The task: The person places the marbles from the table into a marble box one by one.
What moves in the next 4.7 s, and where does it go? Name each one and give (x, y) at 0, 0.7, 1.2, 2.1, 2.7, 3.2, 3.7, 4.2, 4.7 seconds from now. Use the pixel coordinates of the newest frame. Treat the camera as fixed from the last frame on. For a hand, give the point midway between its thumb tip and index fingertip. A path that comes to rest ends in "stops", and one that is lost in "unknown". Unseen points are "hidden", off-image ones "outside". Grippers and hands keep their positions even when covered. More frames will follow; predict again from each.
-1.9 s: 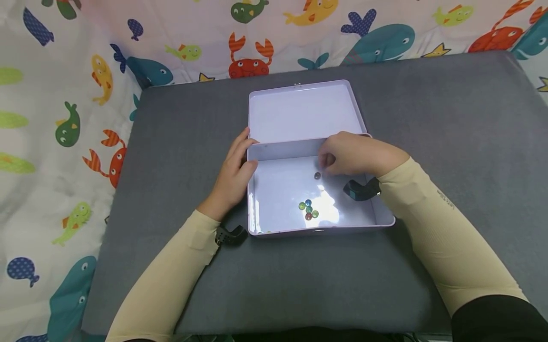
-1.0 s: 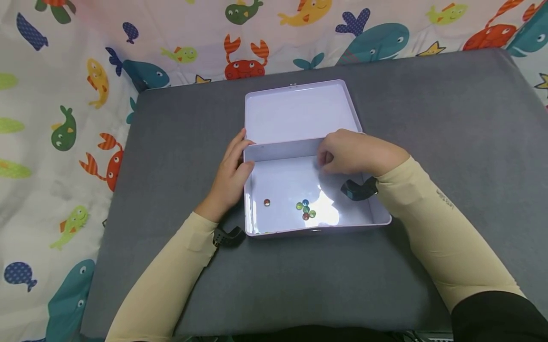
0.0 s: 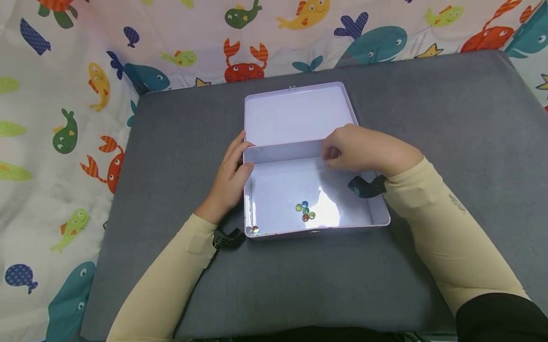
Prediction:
right hand: (329, 164) (339, 155) (341, 155) (357, 149) (371, 153) (390, 164) (405, 173) (404, 175) (400, 174)

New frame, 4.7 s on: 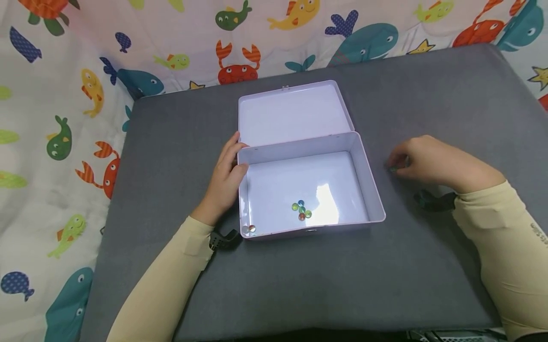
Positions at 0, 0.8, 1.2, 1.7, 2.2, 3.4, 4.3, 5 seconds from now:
green glass marble: (393, 170) (378, 159) (375, 155) (375, 150) (364, 147) (320, 149) (304, 162) (306, 170)
right hand: (394, 170) (379, 159) (378, 154) (377, 148) (369, 146) (329, 151) (317, 162) (323, 169)

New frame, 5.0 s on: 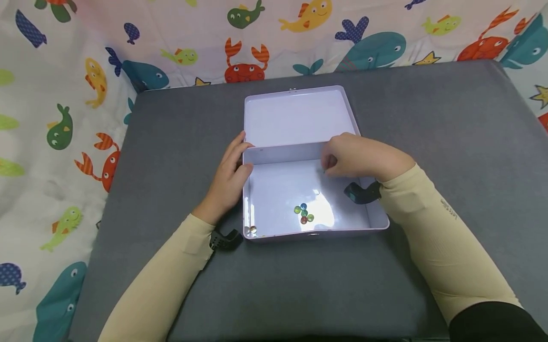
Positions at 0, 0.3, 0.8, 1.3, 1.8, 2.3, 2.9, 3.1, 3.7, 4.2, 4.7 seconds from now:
green glass marble: (325, 173) (325, 174) (317, 222) stops
right hand: (329, 172) (330, 173) (329, 173) (330, 171) (330, 170) (330, 168) (344, 161) (347, 160) (364, 154) (371, 156) (384, 158)

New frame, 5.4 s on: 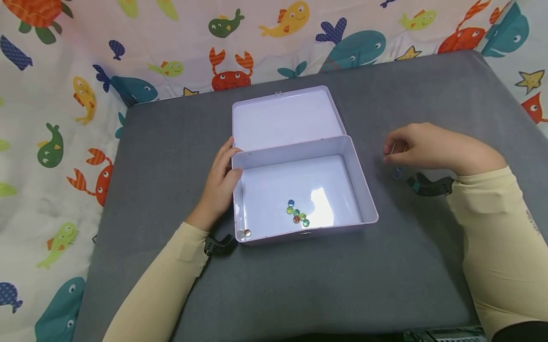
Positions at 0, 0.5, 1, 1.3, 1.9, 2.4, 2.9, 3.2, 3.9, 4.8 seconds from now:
blue glass marble: (398, 170) (398, 170) (398, 170) (396, 170) (397, 170) (398, 156) (389, 148) (378, 144) (354, 147) (342, 143)
right hand: (386, 161) (399, 160) (404, 165) (403, 167) (402, 167) (402, 156) (390, 148) (380, 144) (357, 147) (346, 145)

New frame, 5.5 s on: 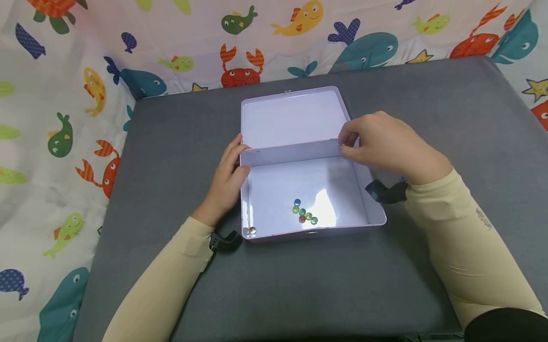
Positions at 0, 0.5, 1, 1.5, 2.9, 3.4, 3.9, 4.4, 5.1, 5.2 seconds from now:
blue glass marble: (341, 146) (328, 152) (320, 158) (319, 171) (253, 221) stops
right hand: (343, 150) (331, 154) (322, 160) (322, 171) (324, 174) (332, 165) (355, 155) (368, 156) (385, 166) (389, 167)

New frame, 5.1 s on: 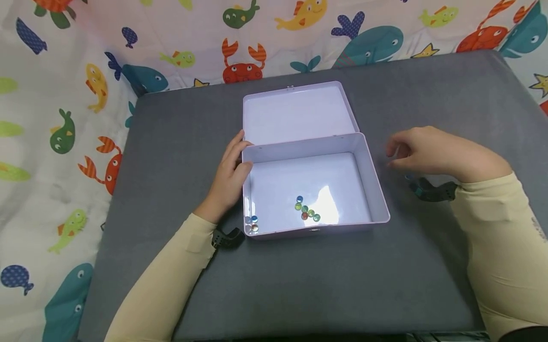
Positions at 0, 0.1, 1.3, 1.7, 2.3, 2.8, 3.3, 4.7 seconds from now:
dark blue glass marble: (408, 178) (408, 178) (407, 177) (404, 173) (392, 154) (381, 147) (366, 142) (324, 148)
right hand: (389, 163) (392, 164) (409, 176) (406, 172) (391, 155) (381, 149) (366, 145) (327, 149)

